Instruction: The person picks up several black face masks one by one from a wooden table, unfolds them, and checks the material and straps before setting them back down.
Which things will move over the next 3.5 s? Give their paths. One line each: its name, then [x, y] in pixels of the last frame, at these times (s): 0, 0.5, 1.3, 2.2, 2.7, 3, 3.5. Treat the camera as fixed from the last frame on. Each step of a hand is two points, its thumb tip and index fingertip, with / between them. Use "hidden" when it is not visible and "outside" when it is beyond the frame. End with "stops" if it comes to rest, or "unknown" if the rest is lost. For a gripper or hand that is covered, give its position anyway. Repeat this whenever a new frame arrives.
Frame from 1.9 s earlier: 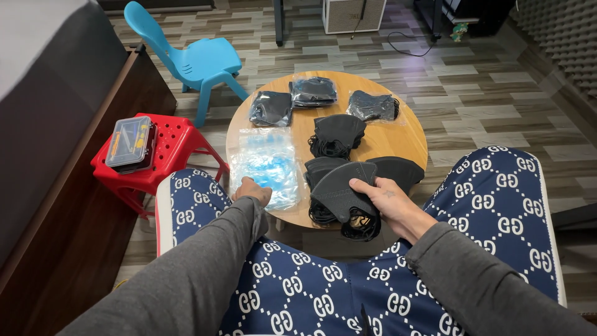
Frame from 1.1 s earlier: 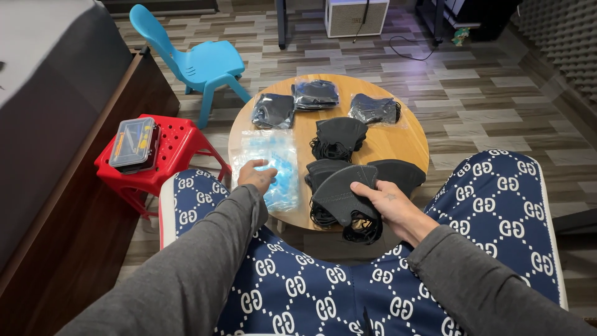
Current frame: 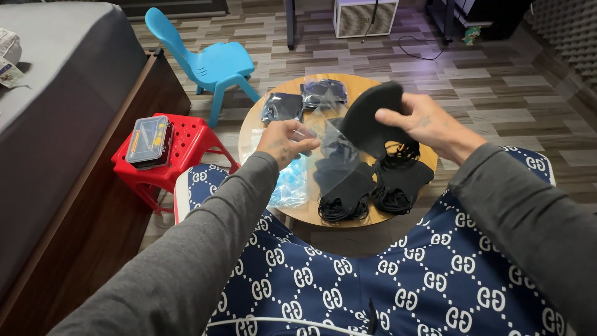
small stack of black face masks: [376, 121] [362, 147] [352, 158] [347, 159] [316, 142] [321, 132] [356, 130]
clear plastic bag: [330, 149] [336, 158] [346, 160] [350, 162] [318, 139] [323, 130] [352, 126]
left hand: [318, 145]/[312, 139] [338, 147]/[335, 138] [347, 126]/[333, 92] [343, 151]/[330, 152] [314, 126]/[296, 131] [317, 115]/[300, 128] [331, 135]/[326, 141]
right hand: [374, 115]/[376, 111] [360, 143]/[360, 136] [366, 159]/[364, 154] [355, 160]/[360, 168] [389, 148]/[383, 161] [366, 169]/[359, 177] [388, 140]/[386, 149]

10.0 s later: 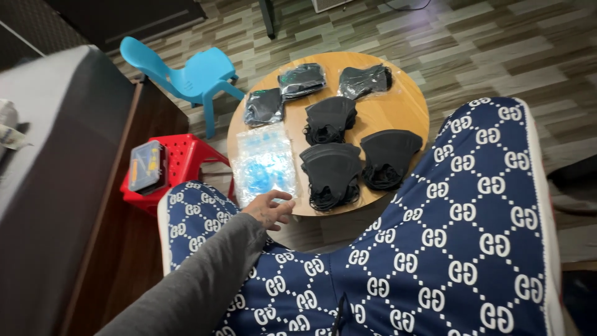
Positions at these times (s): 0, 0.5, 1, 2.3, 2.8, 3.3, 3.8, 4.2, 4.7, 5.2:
thick stack of black face masks: hidden hidden [341, 101] [235, 178] [241, 180] [283, 192] [301, 176] [302, 185] [305, 189] [308, 179]
left hand: [296, 199]/[288, 198] [284, 181]/[281, 181] [248, 121]/[256, 104] [278, 126]/[304, 121] [282, 136]/[295, 148] [301, 152]/[300, 170] [319, 155]/[298, 161] [318, 161]/[293, 160] [316, 177]/[296, 177] [317, 160]/[305, 164]

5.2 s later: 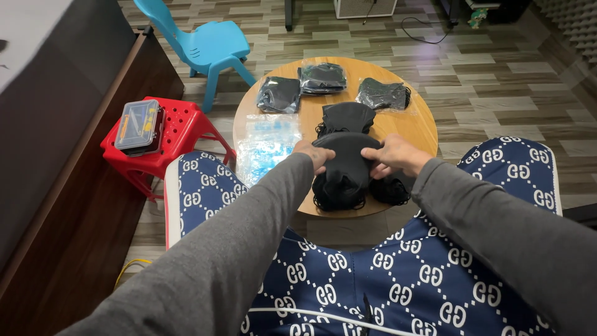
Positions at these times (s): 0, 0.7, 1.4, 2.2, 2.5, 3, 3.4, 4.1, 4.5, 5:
thick stack of black face masks: [344, 166] [344, 175] [337, 192] stops
black face mask: hidden [346, 160] [354, 158] [314, 160] [297, 167] [301, 169] [303, 169] [296, 163] [293, 161] hidden
black face mask: hidden hidden hidden hidden [349, 161] [349, 161] [349, 161] [370, 163] [325, 166] [320, 171]
left hand: [335, 152]/[319, 154] [323, 156]/[300, 148] [303, 162]/[294, 158] [305, 143]/[296, 150] [293, 159]/[281, 164] [295, 159]/[286, 165] [298, 157]/[290, 164] [286, 150]/[281, 160] [308, 158]/[303, 161] [296, 144]/[295, 158]
right hand: [367, 149]/[384, 148] [370, 156]/[388, 148] [378, 149]/[377, 142] [353, 149]/[353, 152] [382, 155]/[386, 153] [364, 163]/[380, 145] [370, 160]/[380, 146] [387, 148]/[384, 145] [343, 160]/[348, 154] [339, 151]/[342, 167]

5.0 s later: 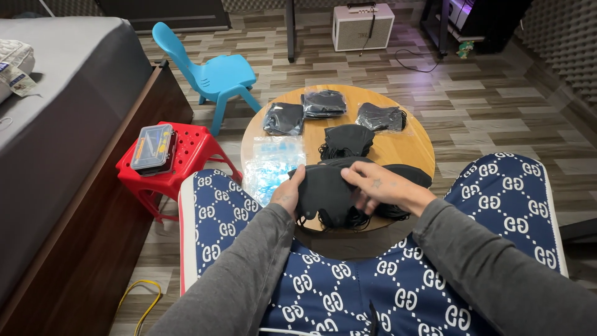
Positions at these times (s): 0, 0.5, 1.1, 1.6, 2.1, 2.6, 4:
black face mask: [326, 189] [335, 186] [321, 187] [306, 189] [307, 188] [304, 183] hidden
black face mask: hidden hidden hidden [350, 181] [350, 181] [375, 167] [331, 186]
left hand: [303, 164]/[302, 179] [303, 159]/[310, 159] [316, 172]/[309, 182] [299, 177]/[293, 186] [300, 177]/[293, 187] [297, 172]/[291, 182] [306, 150]/[313, 158]
right hand: [343, 171]/[346, 185] [352, 170]/[346, 181] [338, 169]/[337, 175] [363, 179]/[372, 157] [368, 173]/[373, 161] [393, 146]/[387, 143] [343, 167]/[339, 171]

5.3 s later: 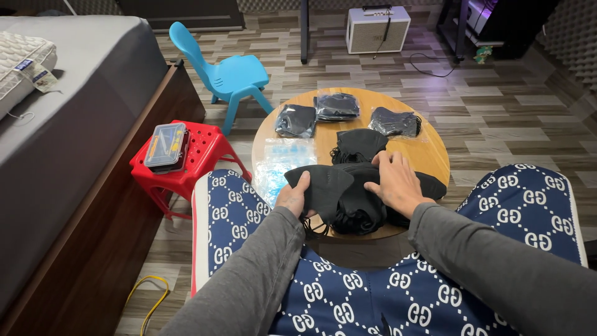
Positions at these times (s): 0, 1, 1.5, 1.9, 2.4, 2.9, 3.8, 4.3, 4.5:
black face mask: [362, 185] [362, 185] [384, 179] [335, 193] [336, 195] [344, 189] [337, 193] [316, 192] [321, 193]
left hand: [309, 171]/[308, 184] [312, 172]/[310, 186] [309, 171]/[307, 183] [328, 185]/[321, 187] [327, 164]/[319, 183] [308, 159]/[317, 155] [335, 171]/[330, 183] [304, 179]/[299, 191] [311, 180]/[304, 192]
right hand: [369, 186]/[378, 166] [375, 176]/[380, 168] [399, 157]/[394, 157] [350, 177]/[352, 173] [350, 174]/[353, 174] [357, 169]/[355, 184] [348, 170]/[346, 179] [378, 185]/[387, 171] [378, 190]/[389, 170]

